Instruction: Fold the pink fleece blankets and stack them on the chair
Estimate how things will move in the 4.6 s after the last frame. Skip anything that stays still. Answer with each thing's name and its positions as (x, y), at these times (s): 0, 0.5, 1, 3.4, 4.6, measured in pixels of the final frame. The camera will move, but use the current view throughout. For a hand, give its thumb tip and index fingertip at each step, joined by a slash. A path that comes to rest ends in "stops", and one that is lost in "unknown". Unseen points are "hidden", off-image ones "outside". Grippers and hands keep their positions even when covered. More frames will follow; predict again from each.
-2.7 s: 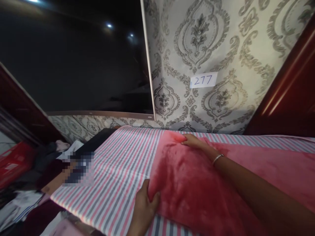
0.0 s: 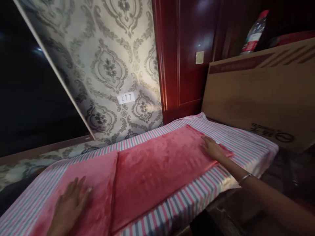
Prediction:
pink fleece blanket: (135, 180) (140, 174) (139, 177) (119, 188) (123, 187)
left hand: (88, 192)/(86, 179) (110, 183)/(110, 173) (132, 166)/(129, 159) (152, 172)/(145, 156) (153, 189)/(150, 188)
right hand: (200, 144)/(200, 137) (217, 145)/(217, 144) (201, 141)/(200, 139) (192, 179)/(185, 162) (196, 178)/(184, 170)

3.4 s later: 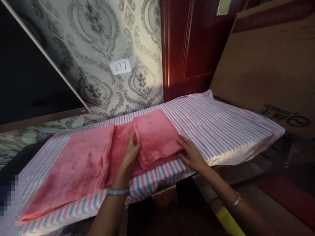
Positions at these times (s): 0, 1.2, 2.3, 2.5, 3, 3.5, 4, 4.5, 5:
pink fleece blanket: (116, 156) (119, 155) (119, 157) (119, 159) (115, 160) (115, 162) (116, 163) (117, 163) (118, 158)
left hand: (143, 145)/(137, 131) (142, 160)/(140, 158) unknown
right hand: (180, 154)/(176, 139) (184, 153)/(174, 146) (182, 156)/(171, 150) (182, 156)/(172, 149) (181, 143)/(175, 134) (150, 123)/(150, 117) unknown

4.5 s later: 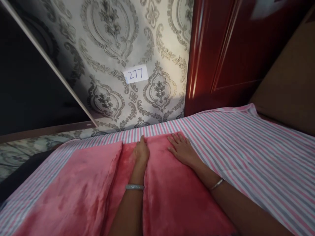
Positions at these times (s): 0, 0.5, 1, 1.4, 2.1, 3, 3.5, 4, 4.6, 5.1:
pink fleece blanket: (122, 184) (122, 187) (123, 191) (122, 198) (119, 199) (120, 199) (119, 195) stops
right hand: (168, 146)/(168, 137) (169, 144)/(169, 136) (179, 175)/(179, 157) (181, 174)/(180, 157) (182, 198)/(180, 175) (166, 233)/(153, 207) (159, 225)/(150, 210) (167, 145)/(168, 132) (167, 148)/(169, 138) (167, 141)/(168, 134)

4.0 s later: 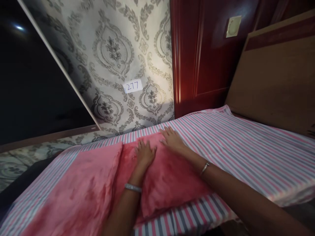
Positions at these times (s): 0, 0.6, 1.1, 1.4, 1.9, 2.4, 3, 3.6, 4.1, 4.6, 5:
left hand: (154, 146)/(148, 140) (155, 150)/(147, 144) (154, 143)/(148, 139) (154, 143)/(147, 139) (165, 174)/(158, 157) (143, 197)/(141, 180) (101, 210)/(108, 196) (123, 179)/(118, 166) (136, 175)/(136, 186) (145, 153)/(144, 154) (143, 151)/(141, 141)
right hand: (161, 141)/(161, 131) (162, 145)/(163, 137) (161, 139)/(162, 134) (161, 139)/(162, 134) (169, 161)/(167, 149) (174, 170)/(171, 157) (173, 170)/(171, 157) (172, 170)/(170, 157) (174, 175)/(170, 160) (166, 206)/(153, 192) (163, 193)/(150, 187)

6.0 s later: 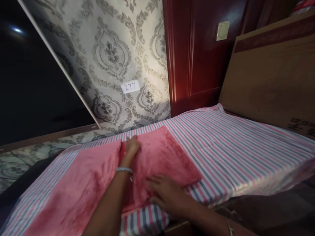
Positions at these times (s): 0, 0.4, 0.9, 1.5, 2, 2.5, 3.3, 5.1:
pink fleece blanket: (123, 174) (124, 173) (124, 175) (124, 175) (124, 175) (124, 175) (124, 175) (124, 181)
left hand: (140, 141)/(137, 134) (151, 143)/(144, 138) (151, 145)/(144, 140) (146, 139)/(141, 136) (147, 138)/(141, 134) (145, 183)/(137, 172) (155, 176)/(149, 161) outside/(26, 220)
right hand: (150, 191)/(144, 180) (157, 133)/(159, 124) (157, 141)/(160, 134) (156, 135)/(158, 131) (157, 133)/(159, 129) (179, 166)/(175, 156) (176, 169)/(172, 157) (186, 166)/(188, 157)

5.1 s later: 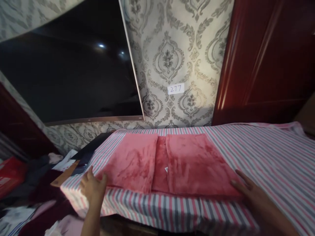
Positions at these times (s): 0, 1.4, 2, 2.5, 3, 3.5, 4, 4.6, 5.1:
pink fleece blanket: (162, 164) (131, 156) (130, 162) (130, 157) (191, 167) (191, 168) (189, 167) (186, 146) (185, 160)
left hand: (105, 169)/(105, 161) (120, 156)/(119, 157) (96, 168)/(91, 167) (106, 158)/(105, 155) unknown
right hand: (228, 176)/(230, 169) (128, 131)/(129, 120) (155, 160)/(156, 160) (145, 163)/(147, 153) (202, 136)/(198, 131) (243, 173)/(243, 168) (228, 168)/(228, 160) (227, 135)/(223, 126) (240, 169)/(233, 163)

